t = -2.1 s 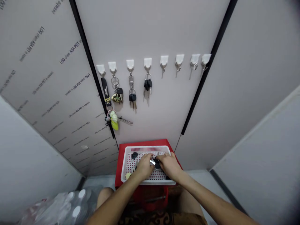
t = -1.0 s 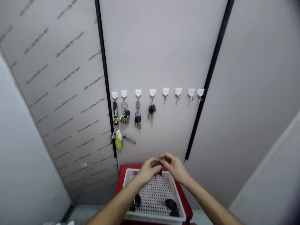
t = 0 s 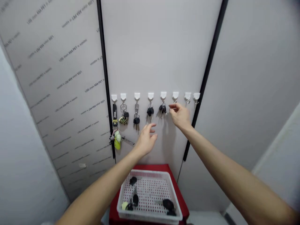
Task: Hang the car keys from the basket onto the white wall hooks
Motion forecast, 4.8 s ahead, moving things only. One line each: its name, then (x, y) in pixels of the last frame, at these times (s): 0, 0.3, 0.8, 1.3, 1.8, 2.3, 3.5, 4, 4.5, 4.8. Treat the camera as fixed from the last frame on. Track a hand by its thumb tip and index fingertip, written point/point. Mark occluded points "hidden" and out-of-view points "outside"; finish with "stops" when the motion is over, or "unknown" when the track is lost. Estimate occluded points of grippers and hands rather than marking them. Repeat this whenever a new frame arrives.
keys with oval black heads: (134, 201) (134, 201) (134, 201) (140, 196) (146, 179) (171, 121) (174, 112) stops
small black key bunch: (133, 181) (133, 181) (133, 181) (133, 181) hidden hidden (130, 180) (146, 181) (155, 165) (165, 153)
left hand: (154, 134)/(156, 125) (130, 178)/(133, 173) (128, 188)/(132, 184) (135, 192)/(138, 195) (147, 182)/(148, 170) (173, 126)/(176, 127) (127, 173)/(130, 169) (140, 183)/(144, 172) (156, 167)/(155, 172) (163, 154)/(166, 157)
right hand: (171, 111)/(167, 108) (150, 177)/(146, 176) (141, 197)/(140, 192) (144, 198)/(142, 196) (150, 175)/(149, 178) (174, 115)/(175, 117) (134, 184)/(128, 178) (150, 183)/(143, 183) (159, 164)/(153, 165) (171, 149)/(165, 155)

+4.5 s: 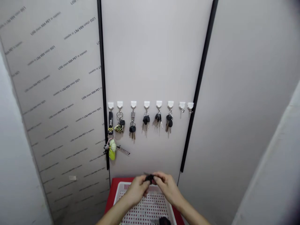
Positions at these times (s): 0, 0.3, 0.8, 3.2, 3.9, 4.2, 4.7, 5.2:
small black key bunch: (150, 178) (160, 164) (177, 148) (181, 118) stops
keys with large black fob: (164, 221) (164, 221) (164, 221) (176, 189) (193, 131) (191, 118) (188, 120) (188, 120)
left hand: (151, 180)/(151, 186) (158, 166)/(161, 169) (179, 151)/(177, 147) unknown
right hand: (155, 177)/(148, 178) (167, 161)/(161, 167) (181, 142)/(177, 141) (182, 182)/(184, 182) (197, 127)/(196, 130) (195, 111)/(193, 114) (179, 158)/(180, 164) (166, 196)/(158, 182)

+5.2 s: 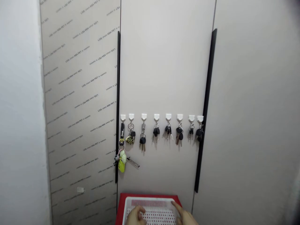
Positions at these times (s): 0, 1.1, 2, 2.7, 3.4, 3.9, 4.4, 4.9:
black strap keychain with green charms: (122, 153) (122, 153) (119, 146) (119, 158) (143, 199) hidden hidden hidden
keys with yellow-black charm: (131, 137) (131, 137) (131, 137) (127, 144) hidden hidden hidden hidden
keys with metal clip: (142, 138) (142, 138) (142, 123) (132, 139) hidden hidden (155, 208) (155, 208)
bunch of black-headed keys: (156, 133) (156, 133) (156, 133) (156, 133) (156, 133) (156, 133) (156, 133) (154, 111)
bunch of black and silver keys: (168, 131) (168, 131) (168, 131) (168, 131) (168, 131) (168, 131) (168, 131) (169, 114)
left hand: outside/(146, 217) (141, 144)/(132, 129) (122, 117)/(122, 118) (124, 128)/(123, 131) (145, 196)/(145, 195) unknown
right hand: (182, 221)/(171, 202) (155, 146)/(158, 131) (140, 119)/(138, 120) (131, 134)/(130, 138) (160, 211)/(155, 206) (157, 213)/(151, 208) (170, 166)/(167, 162) (177, 116)/(175, 117)

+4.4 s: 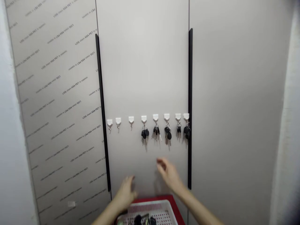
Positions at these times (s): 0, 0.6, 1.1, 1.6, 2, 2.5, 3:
bunch of black-headed keys: (145, 134) (139, 114) (149, 138) hidden hidden hidden hidden
bunch of black and silver keys: (157, 132) (155, 115) (152, 121) (157, 216) hidden hidden hidden
keys with oval black heads: (168, 133) (168, 133) (168, 133) (168, 133) (169, 131) (172, 123) (177, 123)
small black key bunch: (179, 130) (179, 130) (179, 130) (179, 130) (180, 129) (181, 116) hidden
left hand: (136, 192)/(136, 176) (143, 119)/(143, 122) (149, 142)/(148, 145) unknown
right hand: (158, 168)/(155, 164) (161, 116)/(159, 118) (157, 118)/(155, 118) (163, 199)/(158, 202) (180, 130)/(182, 125) (186, 114)/(184, 116) (178, 118)/(174, 120)

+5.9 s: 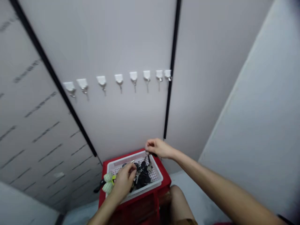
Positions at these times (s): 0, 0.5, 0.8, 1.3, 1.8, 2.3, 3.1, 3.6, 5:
black strap keychain with green charms: (108, 182) (108, 182) (108, 182) (108, 182) (108, 182) (110, 182) (111, 182) (106, 184) (110, 162)
keys with large black fob: (149, 159) (142, 161) stops
left hand: (135, 171)/(137, 172) (135, 189)/(136, 188) (110, 126)/(118, 142) (107, 99)/(117, 118) (106, 115)/(114, 132) (95, 187)/(95, 181) (91, 186)/(88, 188) (91, 172)/(89, 170) (102, 155)/(107, 149)
right hand: (147, 149)/(148, 152) (141, 164)/(143, 170) (130, 120)/(133, 139) (139, 92)/(134, 114) (126, 108)/(127, 128) (114, 182)/(114, 178) (116, 183)/(114, 184) (100, 181)/(98, 174) (96, 134)/(93, 135)

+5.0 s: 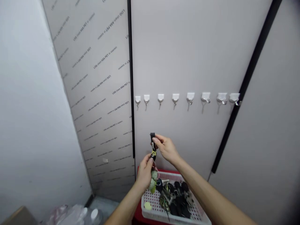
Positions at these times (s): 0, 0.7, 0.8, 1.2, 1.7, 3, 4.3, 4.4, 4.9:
black strap keychain with green charms: (154, 169) (137, 137) (137, 136) (137, 136) (136, 134) (139, 133) stops
keys with metal clip: (159, 185) (159, 185) (159, 185) (159, 185) (159, 185) (158, 184) (155, 184) (155, 182) (155, 178)
left hand: (154, 159)/(155, 156) (138, 126)/(140, 127) (137, 124)/(140, 126) (137, 126)/(140, 127) (134, 126)/(136, 123) (155, 181)/(157, 178) (155, 178)/(156, 179) (154, 176)/(155, 175) (156, 175)/(157, 176)
right hand: (153, 139)/(149, 139) (135, 108)/(138, 111) (134, 107)/(137, 109) (135, 109)/(138, 111) (135, 109)/(136, 105) (163, 185)/(160, 182) (154, 181)/(151, 176) (154, 178)/(152, 174) (157, 166)/(155, 166)

